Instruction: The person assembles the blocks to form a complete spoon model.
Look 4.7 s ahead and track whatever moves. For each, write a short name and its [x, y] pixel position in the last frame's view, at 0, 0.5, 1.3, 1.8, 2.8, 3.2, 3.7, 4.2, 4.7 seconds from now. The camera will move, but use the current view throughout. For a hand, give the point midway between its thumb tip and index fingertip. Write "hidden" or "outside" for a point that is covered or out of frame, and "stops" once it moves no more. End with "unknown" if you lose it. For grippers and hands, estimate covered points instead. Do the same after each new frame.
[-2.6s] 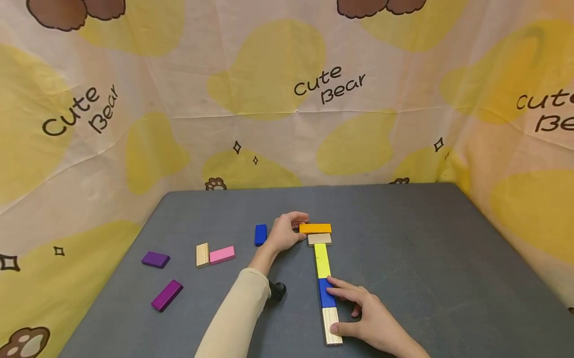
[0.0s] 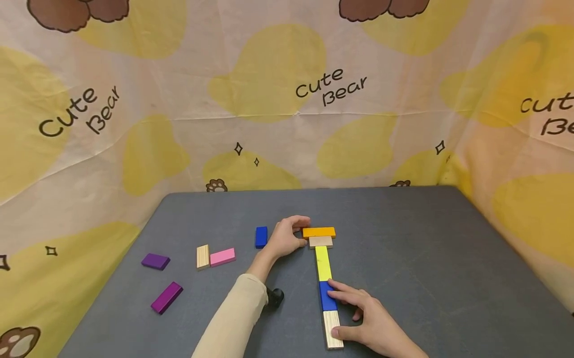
blue block: [262, 237] [262, 237] [262, 237] [262, 236] [262, 236] [261, 237] [280, 225] [320, 216] [322, 212]
left hand: [305, 231] [260, 222] [257, 237] [257, 238] [257, 238] [256, 239] [276, 226] [315, 216] [318, 212]

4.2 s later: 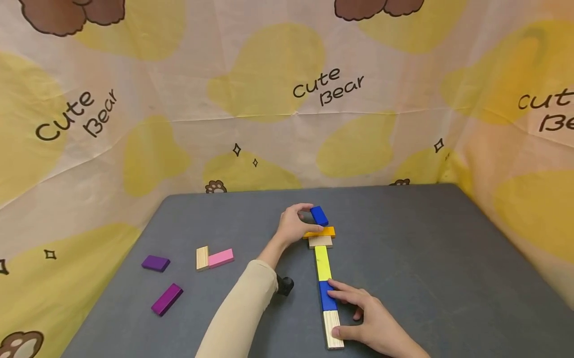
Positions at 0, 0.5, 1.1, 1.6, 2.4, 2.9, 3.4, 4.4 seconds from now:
blue block: [319, 216] [321, 212] [322, 217] [322, 216] [325, 216] [326, 215] [333, 217] [332, 217]
left hand: [314, 216] [317, 212] [314, 215] [316, 214] [322, 213] [323, 212] [327, 212] [328, 211]

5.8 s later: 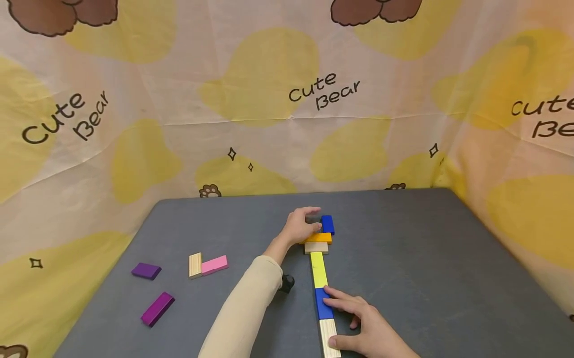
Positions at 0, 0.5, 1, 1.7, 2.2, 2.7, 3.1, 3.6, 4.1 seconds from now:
left hand: [317, 217] [288, 215] [240, 235] [186, 260] [191, 261] stops

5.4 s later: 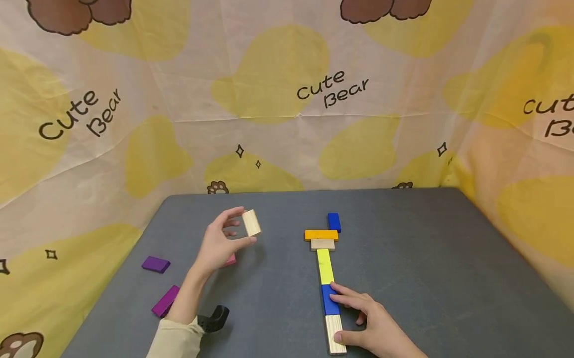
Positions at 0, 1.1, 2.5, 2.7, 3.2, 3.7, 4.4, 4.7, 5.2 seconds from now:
natural wood block: [251, 223] [302, 219] stops
left hand: [245, 225] [298, 220] [299, 223] [299, 223] [300, 216] [325, 217] [329, 217] stops

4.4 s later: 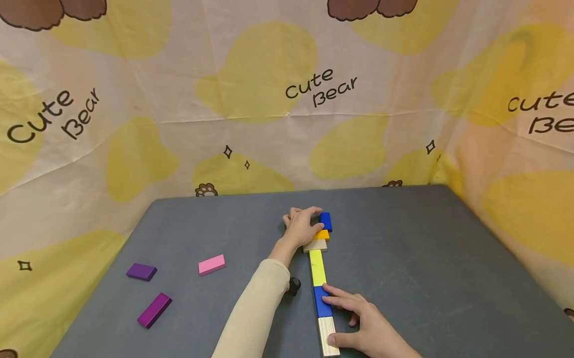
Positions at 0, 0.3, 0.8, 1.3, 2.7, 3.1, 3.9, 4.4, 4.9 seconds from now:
left hand: [320, 217] [320, 215] [321, 216] [314, 212] [200, 264] [202, 266] stops

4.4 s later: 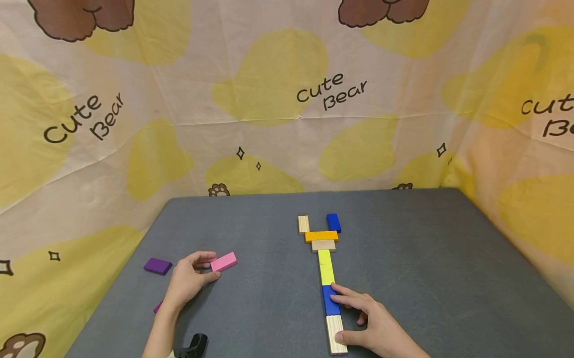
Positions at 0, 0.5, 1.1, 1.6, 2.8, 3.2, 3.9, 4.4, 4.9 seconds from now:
pink block: [223, 262] [223, 261] [224, 261] [225, 262] [311, 220] [317, 223] stops
left hand: [214, 265] [215, 265] [215, 265] [215, 265] [303, 221] [309, 223] stops

